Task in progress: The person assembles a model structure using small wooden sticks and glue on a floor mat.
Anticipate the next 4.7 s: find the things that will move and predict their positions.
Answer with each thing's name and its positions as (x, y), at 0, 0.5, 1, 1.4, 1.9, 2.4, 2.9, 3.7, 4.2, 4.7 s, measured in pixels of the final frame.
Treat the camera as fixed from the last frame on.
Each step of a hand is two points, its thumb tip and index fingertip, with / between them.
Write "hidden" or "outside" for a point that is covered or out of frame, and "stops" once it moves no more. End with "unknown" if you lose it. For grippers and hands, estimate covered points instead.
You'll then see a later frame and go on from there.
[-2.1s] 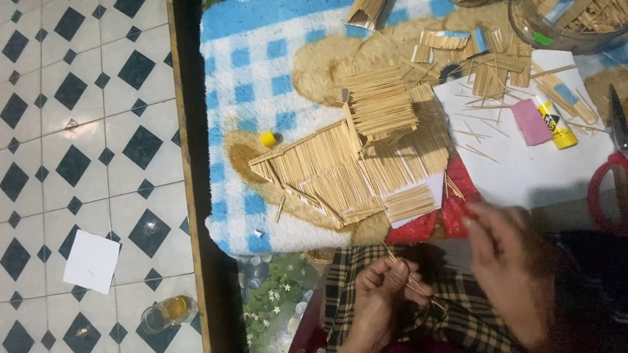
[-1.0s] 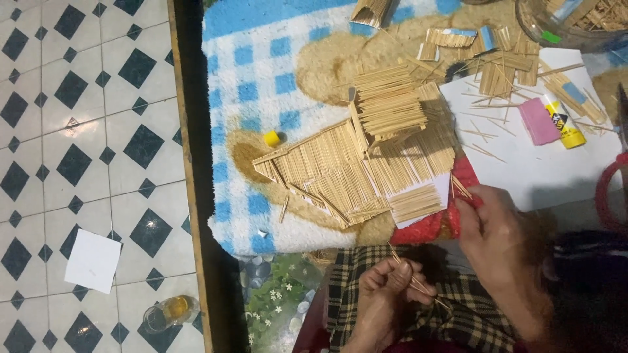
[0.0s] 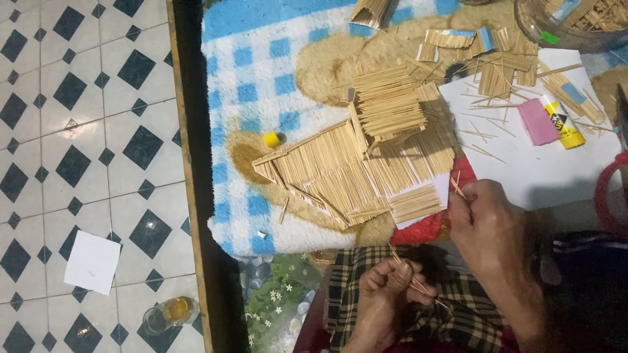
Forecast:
bunch of long toothpicks: (416, 280) (416, 281) (415, 281) (417, 282) (418, 282) (418, 283) (419, 283) (420, 283) (419, 285) (433, 296)
small bunch of short toothpicks: (457, 186) (457, 186) (458, 184) (473, 186) (456, 186) (469, 188) (509, 169) stops
wooden toothpick: hidden hidden hidden (460, 188) (460, 188) (460, 188) (460, 188) (460, 188) (462, 184) (472, 216)
left hand: (405, 262)/(417, 270) (406, 262)/(418, 269) (406, 262)/(418, 270) (409, 263)/(420, 271) (413, 265)/(423, 273) (410, 265)/(422, 273) (411, 265)/(422, 272) (413, 267)/(423, 273) (417, 268)/(425, 276) (440, 279)/(445, 293)
right hand: (455, 197)/(469, 194) (459, 195)/(470, 196) (462, 199)/(471, 202) (474, 200)/(484, 202) (459, 197)/(470, 200) (472, 203)/(479, 208) (515, 183)/(529, 180) (486, 188)/(495, 189) (471, 198)/(478, 198) (507, 207)/(515, 201)

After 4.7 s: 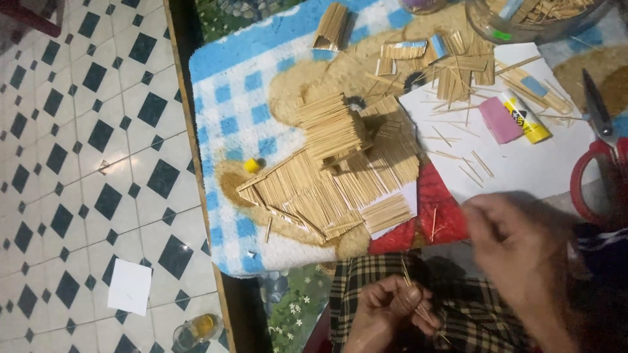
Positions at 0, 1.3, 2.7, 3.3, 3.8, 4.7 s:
yellow glue stick: (525, 118) (525, 118) (525, 118) (583, 110) (456, 201) (414, 194)
bunch of long toothpicks: (420, 304) (485, 153) (482, 162) stops
left hand: (415, 288)/(423, 301) (499, 150)/(497, 150) (455, 247)/(478, 231) (434, 307)/(450, 298) (403, 311)/(425, 297) (408, 309)/(423, 294)
right hand: (465, 213)/(473, 206) (523, 164)/(532, 158) (530, 142)/(554, 123) (574, 142)/(586, 123) (472, 205)/(470, 190) (412, 210)/(404, 185)

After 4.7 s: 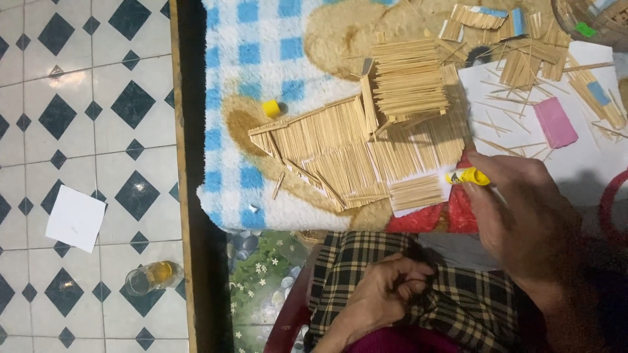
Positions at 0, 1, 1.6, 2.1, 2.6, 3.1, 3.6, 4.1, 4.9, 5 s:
yellow glue stick: (468, 176) (469, 182) (468, 188) (468, 176) (449, 210) (306, 188) (333, 33) (321, 44) stops
left hand: (409, 290)/(427, 278) (407, 289)/(425, 278) (408, 289)/(425, 279) (407, 292)/(425, 279) (418, 282)/(416, 253) (324, 197)/(315, 183) (328, 41)/(327, 34) (317, 112)/(317, 84) (461, 295)/(478, 277) (464, 290)/(480, 272)
right hand: (463, 193)/(468, 164) (467, 199)/(477, 164) (470, 208)/(478, 174) (468, 188)/(478, 157) (490, 213)/(480, 192) (406, 257)/(397, 236) (589, 211)/(591, 208) (542, 189)/(555, 179) (532, 175)/(544, 177) (528, 178)/(542, 178)

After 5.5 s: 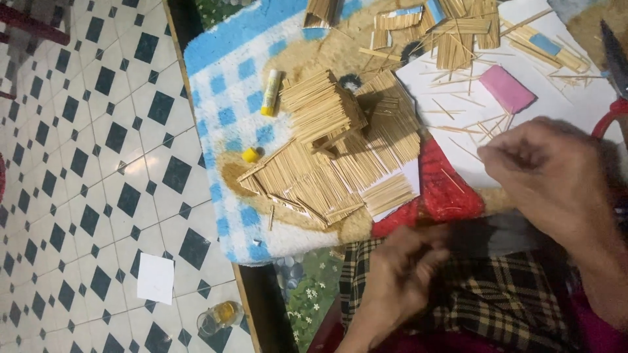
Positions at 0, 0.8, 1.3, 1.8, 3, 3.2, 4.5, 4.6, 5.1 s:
wooden toothpick: hidden (429, 212) (428, 196) (421, 179) (413, 183) stops
wooden toothpick: (451, 180) (451, 180) (451, 180) (451, 180) (451, 180) (451, 180) (453, 180) (449, 184) (422, 178)
left hand: (445, 253)/(444, 233) (410, 197)/(415, 198) (406, 247)/(400, 231) (436, 282)/(435, 271) (430, 276)/(431, 269) (431, 277)/(431, 270) (441, 281)/(440, 273) (440, 280)/(439, 273) (435, 279)/(436, 269)
right hand: (487, 160)/(495, 160) (444, 224)/(446, 210) (437, 209)/(443, 202) (426, 195)/(436, 195) (424, 202)/(429, 197) (431, 203)/(436, 196) (463, 194)/(469, 187) (456, 199)/(464, 194) (430, 189)/(438, 188)

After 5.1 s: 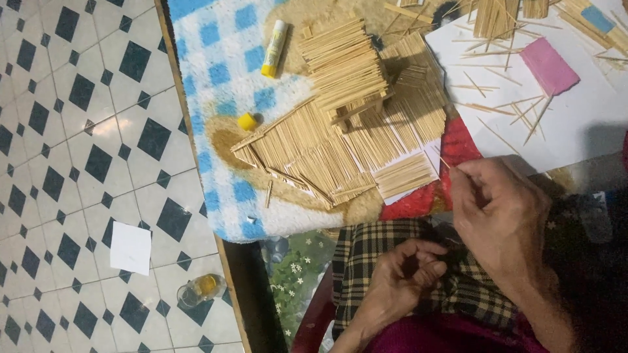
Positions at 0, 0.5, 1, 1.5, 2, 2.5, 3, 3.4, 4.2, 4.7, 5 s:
wooden toothpick: (498, 136) (498, 136) (498, 136) (498, 136) (498, 136) (502, 130) (451, 251) (458, 253) (456, 164) stops
left hand: (443, 267)/(444, 256) (441, 267)/(443, 256) (440, 266)/(443, 257) (441, 265)/(442, 256) (443, 265)/(444, 256) (445, 268)/(444, 258) (436, 241)/(443, 236) (430, 235)/(439, 235) (418, 242)/(428, 229) stops
right hand: (453, 173)/(463, 171) (450, 175)/(458, 174) (448, 178)/(454, 173) (456, 183)/(456, 164) (524, 154)/(533, 148) (517, 151)/(531, 149) (469, 268)/(474, 254) (470, 272)/(460, 242) (471, 171)/(471, 160) stops

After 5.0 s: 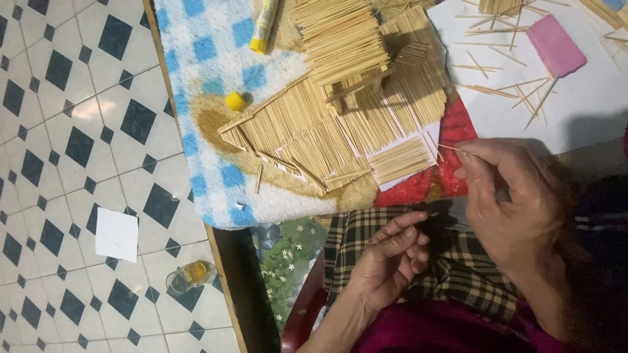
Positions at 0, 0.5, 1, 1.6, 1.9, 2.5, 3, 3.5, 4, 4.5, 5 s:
wooden toothpick: (455, 149) (455, 151) (454, 153) (452, 224) (463, 240) (484, 247) (469, 249) (467, 251) (473, 260) (458, 228) (470, 217)
wooden toothpick: hidden hidden hidden hidden hidden hidden hidden hidden hidden (532, 85) (470, 210)
left hand: (412, 228)/(422, 215) (410, 227)/(421, 215) (410, 227)/(420, 214) (430, 252)/(431, 237) (457, 246)/(458, 222) (467, 255)/(471, 241) (453, 260)/(457, 250) (454, 261)/(457, 250) (456, 270)/(463, 258) (462, 242)/(462, 232) (470, 214)/(464, 211)
right hand: (467, 153)/(469, 143) (467, 158)/(468, 147) (464, 161)/(467, 151) (470, 229)/(472, 216) (467, 239)/(466, 233) (545, 116)/(554, 98) (514, 99)/(527, 91) (499, 94)/(509, 96) (513, 97)/(519, 111) (538, 113)/(536, 112) (481, 233)/(480, 223)

